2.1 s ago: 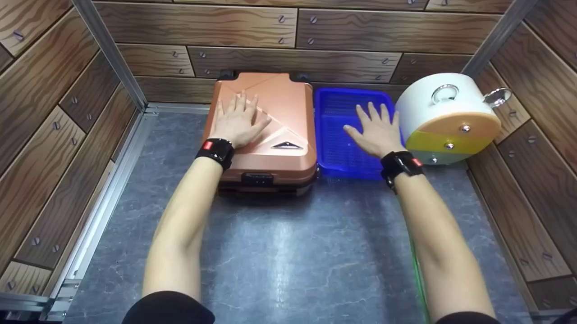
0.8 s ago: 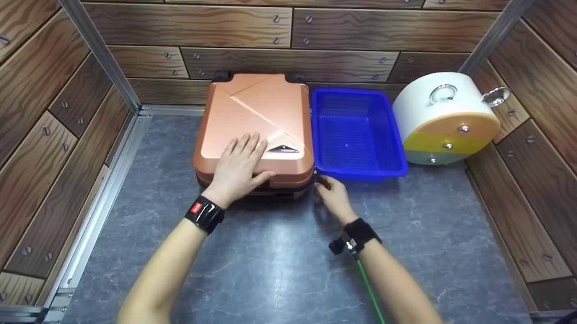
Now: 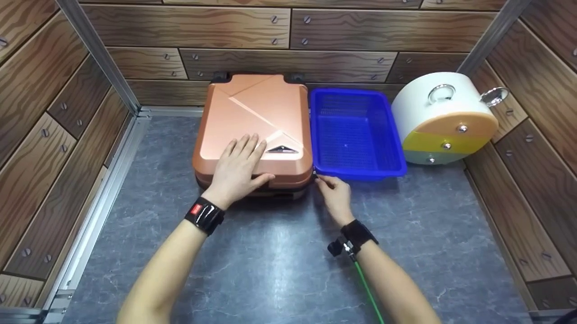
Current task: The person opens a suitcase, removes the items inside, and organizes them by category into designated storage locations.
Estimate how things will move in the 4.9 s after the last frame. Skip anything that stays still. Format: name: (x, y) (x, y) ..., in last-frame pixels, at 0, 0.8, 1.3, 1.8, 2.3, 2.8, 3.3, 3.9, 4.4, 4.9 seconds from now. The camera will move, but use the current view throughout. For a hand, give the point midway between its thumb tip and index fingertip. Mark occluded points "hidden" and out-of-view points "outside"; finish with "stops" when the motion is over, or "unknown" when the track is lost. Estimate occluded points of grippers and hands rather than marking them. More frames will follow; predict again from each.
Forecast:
right hand: (325, 181) (323, 190) (314, 199) (309, 201) (311, 201) (309, 202) (291, 205) (261, 206) (284, 201) (290, 167)

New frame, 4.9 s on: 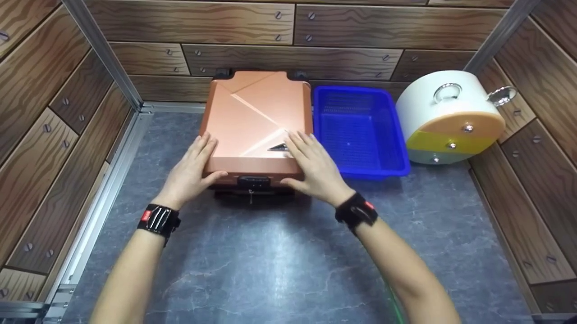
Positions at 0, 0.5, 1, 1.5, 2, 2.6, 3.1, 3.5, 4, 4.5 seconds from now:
right hand: (292, 166) (281, 167) stops

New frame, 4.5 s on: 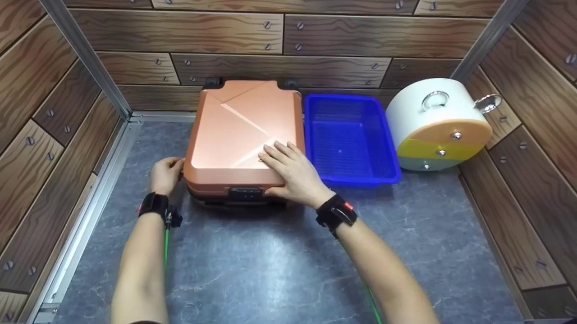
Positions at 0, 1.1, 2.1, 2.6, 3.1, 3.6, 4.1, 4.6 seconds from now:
rose-gold hard-shell suitcase: (245, 140) (246, 140) (243, 145) (238, 150) (228, 154) (214, 162) stops
left hand: (196, 164) (235, 170) (235, 181) (237, 189) (238, 196) (245, 209) (205, 172) (164, 146)

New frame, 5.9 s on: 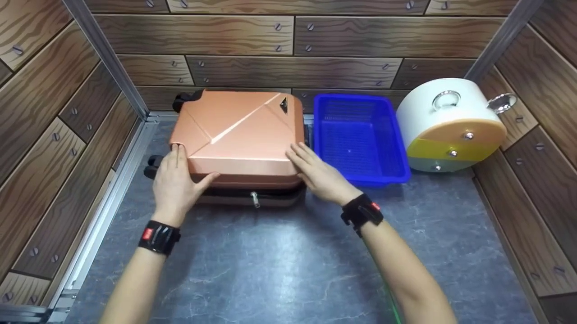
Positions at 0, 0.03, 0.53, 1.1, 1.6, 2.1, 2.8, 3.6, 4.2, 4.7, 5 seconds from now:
left hand: (210, 164) (211, 164) (211, 160) (252, 192) (263, 199) (259, 199) (252, 201) (206, 201) (185, 197) (176, 189) (174, 185)
right hand: (301, 167) (302, 166) (299, 164) (282, 166) stops

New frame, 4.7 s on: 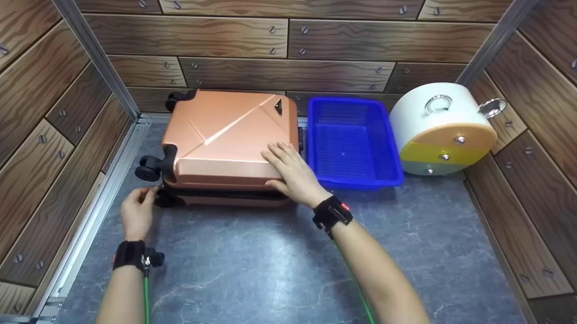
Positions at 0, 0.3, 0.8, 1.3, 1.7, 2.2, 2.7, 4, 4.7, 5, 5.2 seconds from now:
rose-gold hard-shell suitcase: (231, 146) (230, 146) (230, 146) (230, 146) (230, 146) (231, 146) (231, 146) (230, 156) stops
left hand: (168, 192) (166, 188) (167, 183) (168, 180) (127, 157) (202, 146) (216, 166) (230, 183) (180, 160) stops

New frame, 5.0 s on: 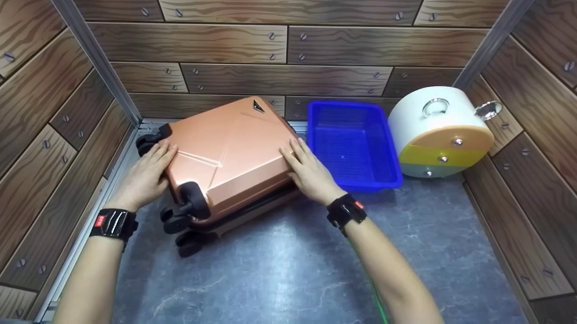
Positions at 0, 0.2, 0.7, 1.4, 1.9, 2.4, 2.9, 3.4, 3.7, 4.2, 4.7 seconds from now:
rose-gold hard-shell suitcase: (230, 163) (229, 163) (230, 164) (231, 161) (232, 157) (235, 153) (241, 154) stops
left hand: (183, 166) (184, 167) (185, 168) (192, 177) (207, 182) (226, 185) (249, 186) (256, 186) (255, 189) (257, 195) (277, 228)
right hand: (294, 165) (293, 166) (265, 193) (271, 185) (278, 170) (286, 153) (295, 145) (297, 144) (298, 147) (267, 174) (267, 176)

